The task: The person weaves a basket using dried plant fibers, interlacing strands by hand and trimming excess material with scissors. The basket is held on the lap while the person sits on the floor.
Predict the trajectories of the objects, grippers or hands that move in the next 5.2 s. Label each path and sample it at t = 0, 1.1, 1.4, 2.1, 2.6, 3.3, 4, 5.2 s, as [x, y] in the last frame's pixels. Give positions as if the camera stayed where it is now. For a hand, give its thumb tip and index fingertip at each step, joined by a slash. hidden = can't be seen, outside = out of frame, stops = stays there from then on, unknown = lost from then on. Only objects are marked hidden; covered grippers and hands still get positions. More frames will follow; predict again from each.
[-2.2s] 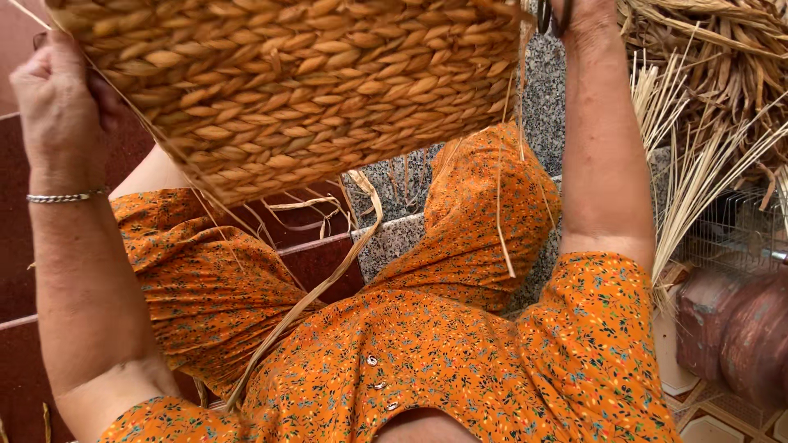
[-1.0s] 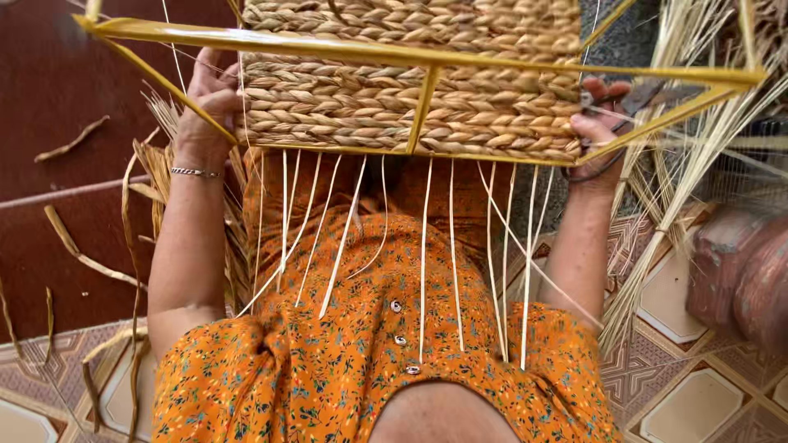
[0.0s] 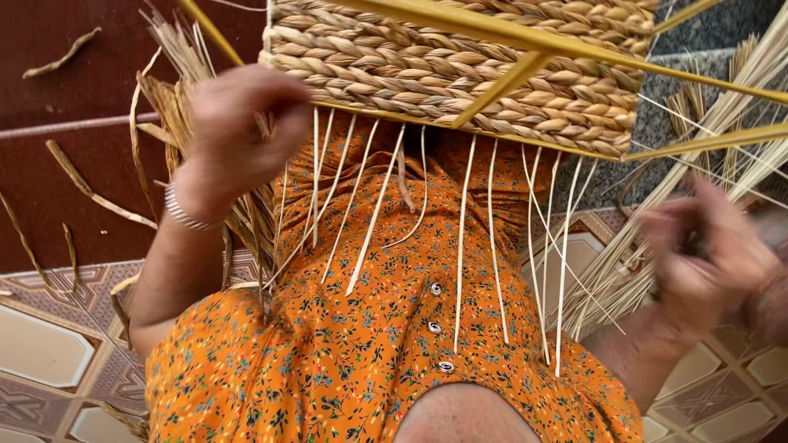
woven basket with yellow wire frame: [462, 43] [453, 12] [460, 15] [462, 15] [461, 21] [458, 28] [455, 20] [461, 12]
dark metal scissors: [692, 236] [424, 120] [436, 150] [487, 62] [475, 71] [433, 69] [431, 71] [407, 5]
left hand: [284, 101]/[289, 93] [372, 77]/[373, 65] [355, 44]/[351, 50] [392, 24]/[388, 19] [354, 5]/outside [338, 36]/[345, 29] [348, 32]/[346, 26] outside
right hand: [624, 222]/[689, 182] [416, 150]/[439, 93] [429, 181]/[445, 127] [486, 107]/[498, 41] [459, 95]/[466, 29] [419, 99]/[421, 29] [406, 101]/[413, 29] [403, 35]/outside

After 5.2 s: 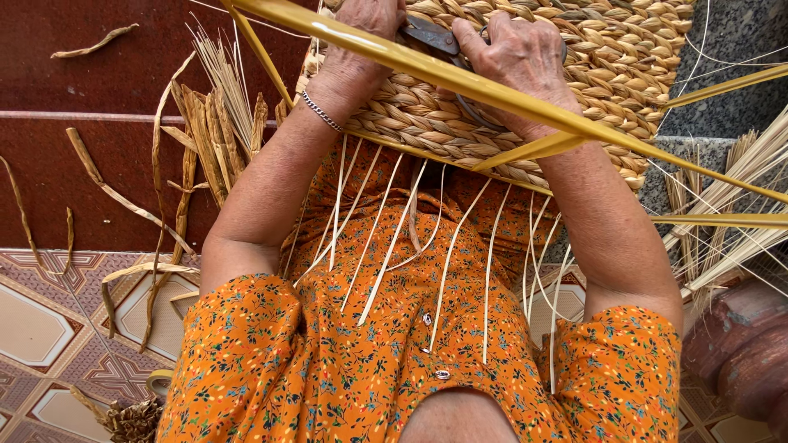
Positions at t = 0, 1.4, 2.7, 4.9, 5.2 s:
woven basket with yellow wire frame: [499, 62] [496, 66] [489, 72] hidden [482, 87]
dark metal scissors: [453, 52] [479, 39] [469, 50] outside outside
left hand: [395, 23]/[394, 16] outside/[373, 18] outside unknown
right hand: [446, 77]/[460, 27] [467, 80]/[480, 31] [450, 79]/[483, 28] [526, 15]/outside [524, 15]/outside

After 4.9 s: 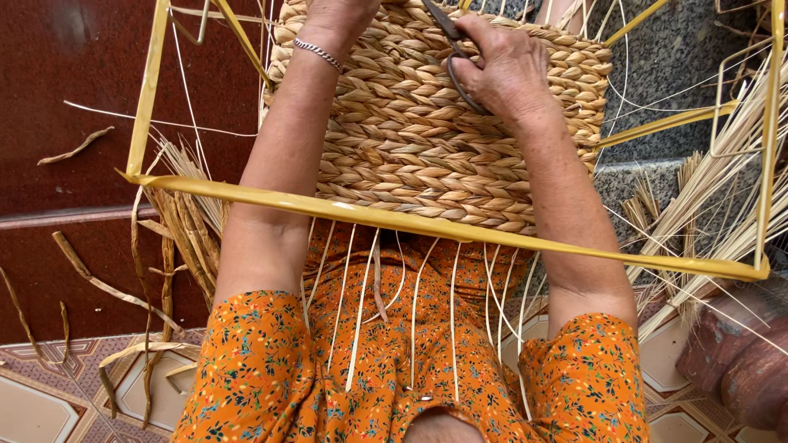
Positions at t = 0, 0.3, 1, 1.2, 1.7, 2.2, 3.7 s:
dark metal scissors: [453, 37] [449, 37] [443, 52] [444, 52] [446, 47] [434, 55] [441, 44]
right hand: [450, 65]/[456, 33] [448, 64]/[455, 28] [449, 76]/[454, 51] [450, 73]/[452, 50] [443, 69]/[445, 42] [439, 73]/[441, 46] [447, 69]/[454, 35]

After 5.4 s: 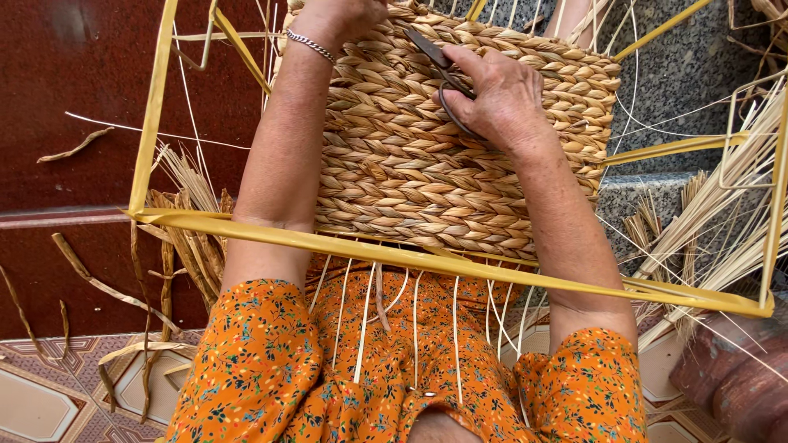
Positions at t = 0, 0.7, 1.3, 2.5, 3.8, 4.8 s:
dark metal scissors: [443, 66] [440, 60] [437, 63] [432, 61] [402, 68] [392, 83]
right hand: [443, 98]/[450, 52] [442, 94]/[446, 40] [438, 86]/[443, 47] [425, 95]/[436, 43] [394, 103]/[414, 66] [389, 116]/[397, 64]

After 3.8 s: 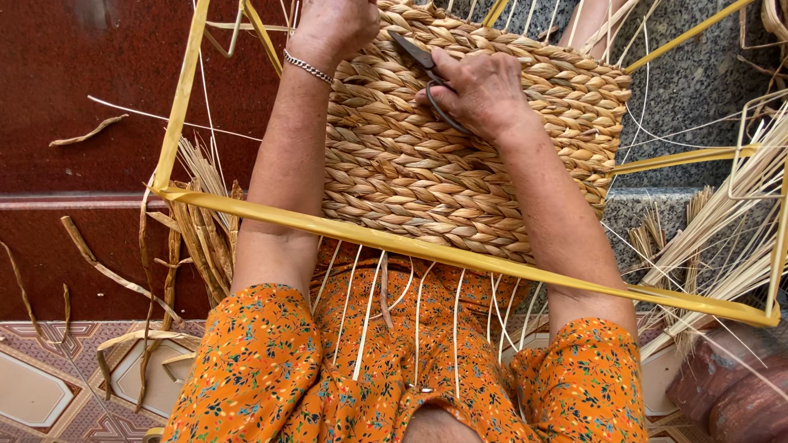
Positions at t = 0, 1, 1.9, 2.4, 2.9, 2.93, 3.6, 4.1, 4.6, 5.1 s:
woven basket with yellow wire frame: [456, 135] [455, 133] [447, 148] [447, 136] [448, 127] [450, 126] [465, 127] [471, 124] stops
dark metal scissors: [428, 68] [418, 82] [551, 98] [561, 136] [547, 127] [548, 127] [536, 108] [514, 101] stops
left hand: [359, 10]/[364, 19] [366, 42]/[374, 45] [406, 24]/[409, 35] [496, 83]/[489, 79] [486, 52]/[481, 51] [488, 53]/[483, 49] [491, 41]/[488, 43] [508, 53]/[507, 48] [511, 54]/[506, 50] [518, 47]/[510, 47]
right hand: [418, 103]/[440, 67] [412, 115]/[424, 64] [518, 132]/[552, 85] [533, 153]/[572, 129] [518, 145]/[550, 129] [517, 146]/[550, 128] [510, 145]/[547, 98] [492, 132]/[523, 99] [491, 126]/[523, 103] [490, 125]/[522, 102]

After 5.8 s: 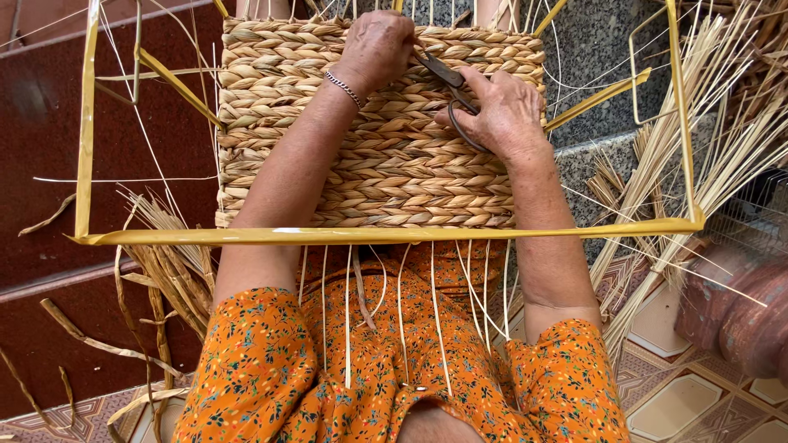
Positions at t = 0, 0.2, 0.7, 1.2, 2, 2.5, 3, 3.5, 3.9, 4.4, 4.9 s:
woven basket with yellow wire frame: [382, 129] [382, 129] [385, 130] [386, 109] [388, 118] [388, 113] [386, 112] [389, 112] [387, 108] stops
dark metal scissors: [456, 84] [452, 78] [447, 85] [486, 115] [432, 134] [437, 130] [428, 127] [427, 122] [457, 130] [446, 126] [440, 125]
left hand: [410, 39]/[408, 41] [413, 39]/[409, 38] [420, 31]/[418, 34] [406, 80]/[418, 77] [407, 94]/[408, 88] [404, 83]/[402, 79] [399, 80]/[397, 78] [396, 63]/[394, 68] [391, 90]/[396, 90] [399, 97]/[403, 91] [397, 94]/[397, 89]
right hand: [436, 122]/[462, 70] [439, 114]/[459, 63] [436, 112]/[463, 90] [461, 147]/[493, 109] [421, 162]/[446, 131] [425, 162]/[447, 125] [417, 156]/[441, 124] [415, 154]/[441, 118] [452, 168]/[466, 114] [447, 166]/[453, 112] [441, 164]/[449, 112]

